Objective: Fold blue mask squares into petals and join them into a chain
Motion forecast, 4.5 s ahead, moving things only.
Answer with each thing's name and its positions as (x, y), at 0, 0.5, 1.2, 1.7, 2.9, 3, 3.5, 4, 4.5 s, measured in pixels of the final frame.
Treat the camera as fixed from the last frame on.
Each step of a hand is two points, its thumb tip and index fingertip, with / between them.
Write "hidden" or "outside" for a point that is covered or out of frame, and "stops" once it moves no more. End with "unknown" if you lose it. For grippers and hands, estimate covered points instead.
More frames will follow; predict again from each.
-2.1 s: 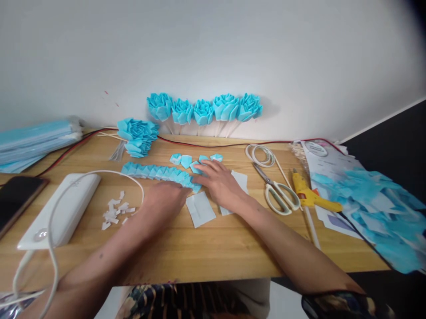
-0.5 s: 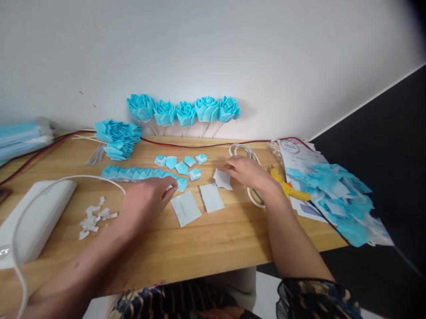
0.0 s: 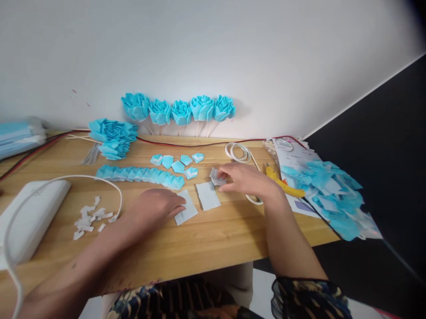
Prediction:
pale blue mask square: (218, 176) (201, 185) (178, 180) (171, 174) (177, 175) (176, 175) (179, 176) (181, 172) (176, 171)
pale blue mask square: (186, 208) (185, 212) (175, 215) stops
pale blue mask square: (208, 196) (203, 214) stops
left hand: (185, 204)/(180, 210) (191, 214)/(189, 219) (178, 185)/(181, 177) (175, 179)/(178, 172) (180, 183)/(181, 176) (184, 186)/(179, 175) (177, 183)/(176, 171) (179, 180)/(178, 176) (171, 174)/(170, 185)
right hand: (221, 188)/(219, 179) (212, 185)/(206, 190) (199, 178)/(189, 186) (189, 183)/(184, 180) (191, 177)/(193, 176) (191, 177)/(193, 175) (188, 184)/(187, 154) (190, 181)/(183, 164) (201, 170)/(193, 152)

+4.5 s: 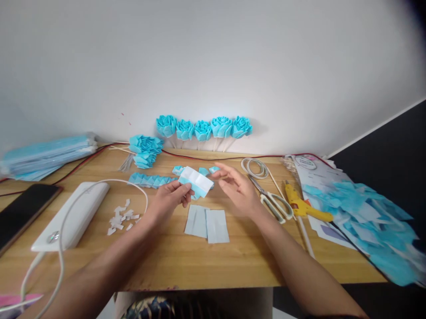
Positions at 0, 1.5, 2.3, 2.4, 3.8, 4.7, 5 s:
pale blue mask square: (196, 182) (209, 226) stops
thin white tape roll: (258, 168) (233, 171) (206, 190) (204, 186) (194, 180) (205, 193) (205, 192)
white-handled scissors: (270, 200) (270, 200) (270, 200) (270, 200) hidden (231, 234) (229, 230)
left hand: (192, 184)/(190, 195) (193, 197)/(202, 190) (201, 203)/(202, 207) (198, 197)/(198, 203) (183, 185)/(199, 201) (195, 215)/(207, 221) (197, 215)/(208, 220)
right hand: (219, 182)/(212, 165) (247, 174)/(241, 175) (241, 178)/(233, 167) (266, 174)/(259, 166) unknown

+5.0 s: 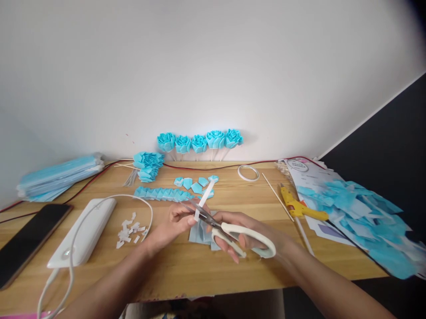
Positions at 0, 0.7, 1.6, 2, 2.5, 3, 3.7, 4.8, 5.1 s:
white-handled scissors: (228, 231) (233, 227) (237, 238) (237, 240) (244, 238) (241, 241) (234, 238) (230, 230) (232, 232)
left hand: (199, 219)/(209, 224) (200, 208)/(201, 222) (192, 200)/(200, 216) (190, 203)/(202, 220) (197, 202)/(203, 203) (197, 202)/(195, 210) (196, 205)/(200, 209) (195, 205)/(197, 213) (196, 207)/(204, 219)
right hand: (244, 243)/(211, 234) (235, 242)/(211, 234) (249, 245)/(224, 241) (251, 250)/(224, 246) (259, 247)/(231, 241) (257, 252)/(229, 245) (245, 248)/(219, 241) (237, 233)/(213, 233) (240, 238)/(217, 236)

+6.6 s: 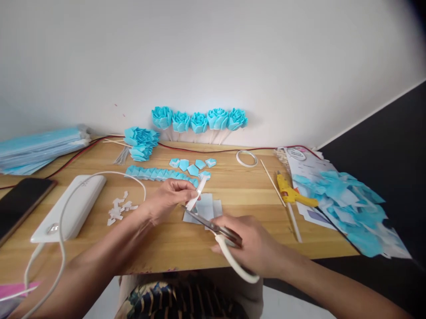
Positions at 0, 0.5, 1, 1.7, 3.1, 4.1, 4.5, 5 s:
thin white tape roll: (198, 192) (198, 192) (196, 190) (187, 176) (196, 183) (210, 194) stops
white-handled scissors: (219, 235) (220, 231) (223, 234) (245, 213) (256, 198) (255, 206) stops
left hand: (202, 195)/(198, 201) (203, 194)/(198, 199) (199, 191)/(195, 199) (186, 170)/(188, 183) (187, 170)/(203, 185) (206, 200)/(207, 203) (207, 204)/(212, 202) (211, 208)/(214, 200)
right hand: (214, 250)/(213, 234) (217, 239)/(214, 228) (217, 247)/(210, 236) (248, 229)/(232, 202) (261, 187)/(253, 197) (224, 197)/(218, 195) (223, 205)/(215, 195) (217, 209)/(216, 203)

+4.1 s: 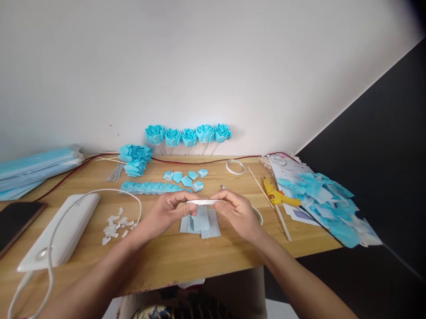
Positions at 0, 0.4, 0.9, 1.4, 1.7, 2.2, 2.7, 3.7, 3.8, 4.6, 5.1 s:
pale blue mask square: (201, 219) (201, 219) (201, 219) (201, 219) (201, 219) (201, 219) (197, 215) (177, 187) (178, 187) (183, 185) (182, 184)
thin white tape roll: (202, 202) (203, 206) (203, 205) (239, 179) stops
left hand: (198, 207)/(200, 210) (200, 210)/(204, 209) (203, 215)/(206, 206) (198, 205)/(199, 188) (192, 195)/(193, 187) (186, 192)/(192, 185) (195, 210)/(199, 191) (171, 180)/(183, 181) (172, 182)/(183, 179) (180, 190)/(176, 171) (182, 188)/(183, 194)
right hand: (214, 203)/(209, 202) (214, 210)/(206, 202) (209, 214)/(208, 209) (242, 185)/(233, 182) (242, 189)/(231, 185) (221, 202)/(216, 202) (200, 205)/(196, 207) (191, 189)/(189, 191) (192, 188)/(190, 191) (192, 195)/(188, 175) (193, 193)/(190, 173)

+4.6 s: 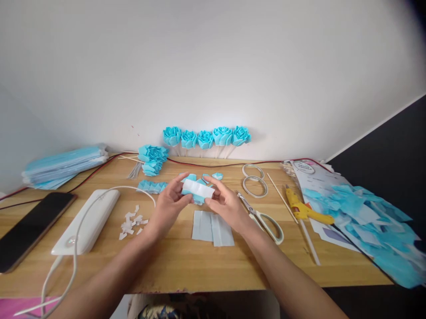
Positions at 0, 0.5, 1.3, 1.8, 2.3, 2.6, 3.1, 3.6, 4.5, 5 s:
pale blue mask square: (198, 189) (196, 188) (196, 190) (202, 192) (205, 197) (204, 198) (198, 208) (197, 207) (193, 208) (200, 203)
left hand: (195, 194)/(191, 173) (196, 192)/(197, 198) (199, 197)/(195, 211) (203, 203)/(199, 207) (199, 197)/(196, 202) (199, 195)/(197, 208) (200, 197)/(195, 211) (197, 195)/(199, 204) stops
right hand: (206, 200)/(203, 178) (208, 198)/(206, 177) (207, 200)/(205, 201) (207, 196)/(207, 188) (204, 202)/(200, 184) (203, 200)/(200, 185) (207, 200)/(203, 201) (209, 199)/(203, 200) (210, 202)/(202, 202) (206, 197)/(207, 200)

